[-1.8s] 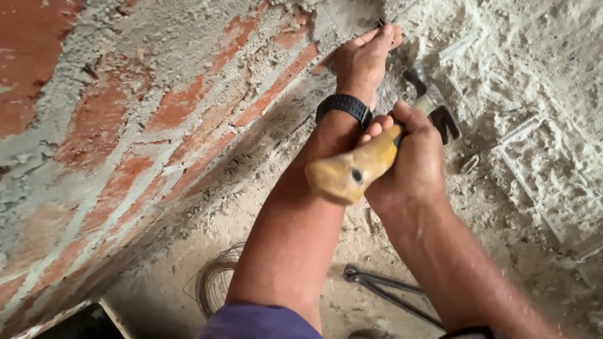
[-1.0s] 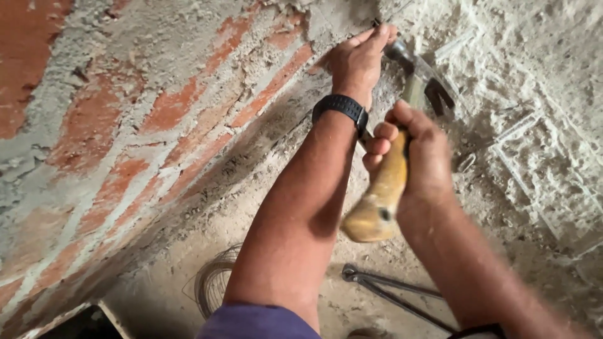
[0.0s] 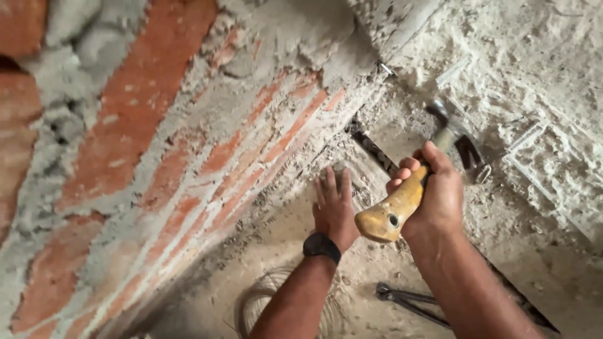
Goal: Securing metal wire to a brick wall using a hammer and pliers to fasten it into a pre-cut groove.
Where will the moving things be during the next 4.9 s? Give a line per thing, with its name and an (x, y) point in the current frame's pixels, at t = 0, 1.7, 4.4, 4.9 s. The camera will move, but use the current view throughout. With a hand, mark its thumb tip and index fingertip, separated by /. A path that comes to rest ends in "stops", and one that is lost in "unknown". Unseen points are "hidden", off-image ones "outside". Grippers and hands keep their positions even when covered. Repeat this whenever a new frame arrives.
claw hammer with yellow-green handle: (426, 165) (389, 148) hidden hidden
right hand: (429, 147)/(419, 157) (391, 124)/(379, 129) unknown

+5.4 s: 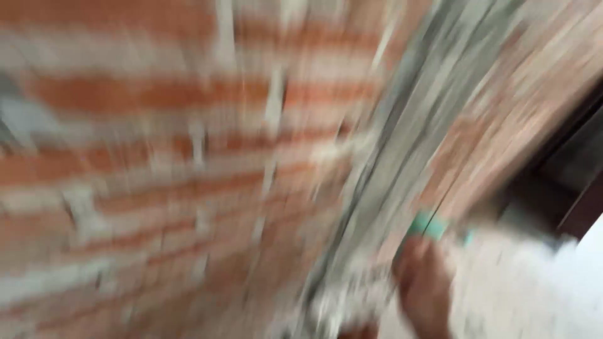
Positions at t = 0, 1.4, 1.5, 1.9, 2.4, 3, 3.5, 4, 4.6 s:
thin metal wire strand: (447, 196) (329, 319) (329, 318) (325, 322) (323, 321) (316, 322) stops
left hand: (380, 306)/(365, 286) outside outside outside outside outside stops
right hand: (424, 241)/(417, 253) outside outside outside outside outside outside outside outside

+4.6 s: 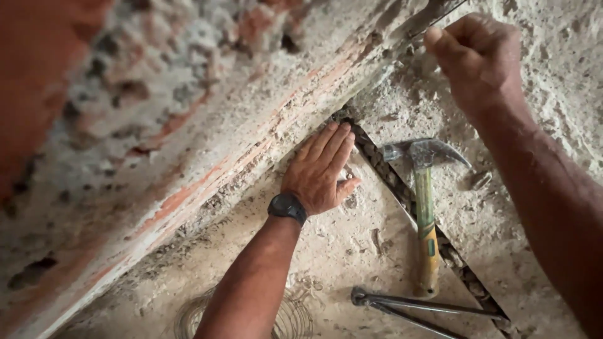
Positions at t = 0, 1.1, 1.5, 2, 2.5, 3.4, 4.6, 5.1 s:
claw hammer with yellow-green handle: (426, 212) (426, 212) (426, 212) (426, 212) (426, 212) (426, 212) (422, 230) (403, 169)
thin metal wire strand: (443, 16) (400, 38) (394, 42) (405, 42) hidden hidden hidden hidden
left hand: (361, 181)/(353, 135) (362, 180)/(353, 135) (363, 180)/(353, 135) (361, 180)/(353, 135) (363, 179)/(356, 135) (368, 180)/(359, 137) (268, 230)/(307, 176) (274, 203)/(300, 176)
right hand: (432, 33)/(434, 65) (440, 50)/(423, 60) (412, 55)/(401, 82) (439, 39)/(427, 64) (407, 56)/(393, 89) (436, 33)/(434, 60) (419, 217)/(427, 228) (418, 158)/(405, 171)

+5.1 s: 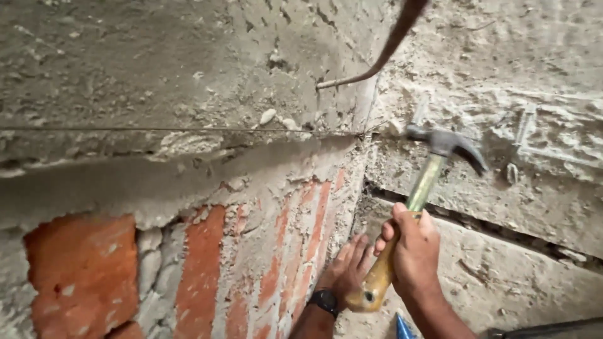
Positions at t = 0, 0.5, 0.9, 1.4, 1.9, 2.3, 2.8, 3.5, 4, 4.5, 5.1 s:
claw hammer with yellow-green handle: (411, 212) (428, 206) (431, 213) (449, 213) (415, 218) (441, 219) (437, 222) (396, 208) (407, 216) (410, 211) (446, 221)
left hand: (369, 276)/(374, 247) (372, 302)/(371, 246) (363, 274)/(373, 246) (376, 298)/(376, 245) (376, 240)/(367, 239) (367, 271)/(370, 245) (380, 279)/(373, 246) (375, 277)/(369, 247) (371, 298)/(372, 244) (367, 288)/(372, 245) (372, 273)/(375, 246)
right hand: (402, 204)/(401, 216) (409, 195)/(410, 205) (418, 206)/(414, 214) (432, 203)/(431, 209) (397, 209)/(402, 211) (419, 209)/(419, 215) (414, 213)/(412, 217) (384, 202)/(381, 212) (397, 208)/(390, 218) (402, 208)/(396, 221) (426, 216)/(424, 227)

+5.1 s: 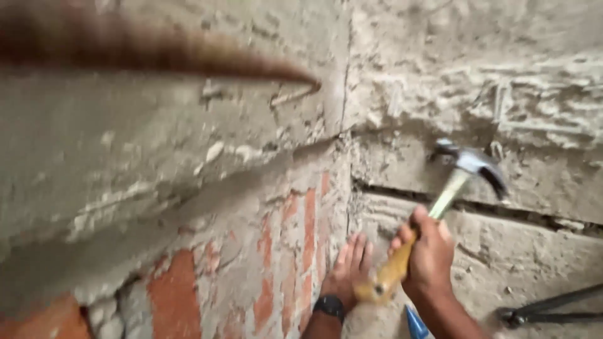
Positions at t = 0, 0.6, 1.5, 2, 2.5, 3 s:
claw hammer with yellow-green handle: (433, 215) (380, 220) (427, 215) (361, 215) (366, 213) (396, 225)
left hand: (372, 276)/(370, 249) (377, 294)/(364, 250) (385, 308)/(368, 254) (381, 299)/(357, 256) (373, 295)/(354, 254) (383, 306)/(369, 251)
right hand: (412, 213)/(412, 224) (381, 210)/(378, 216) (396, 208)/(391, 223) (357, 218)/(353, 231) (352, 213)/(352, 227) (383, 229)/(392, 247)

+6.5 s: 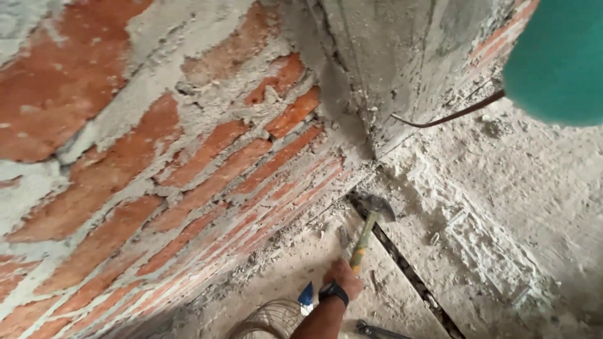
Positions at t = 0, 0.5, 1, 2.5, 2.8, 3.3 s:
claw hammer with yellow-green handle: (362, 243) (393, 251) (443, 263) (442, 196) (418, 198) (431, 197)
thin metal wire strand: (341, 61) (341, 61) (351, 12) (351, 84) stops
left hand: (358, 282)/(343, 263) (389, 265)/(380, 278) (370, 16)/(347, 33) (334, 48)/(316, 37) (336, 48)/(324, 47) (338, 48)/(317, 32)

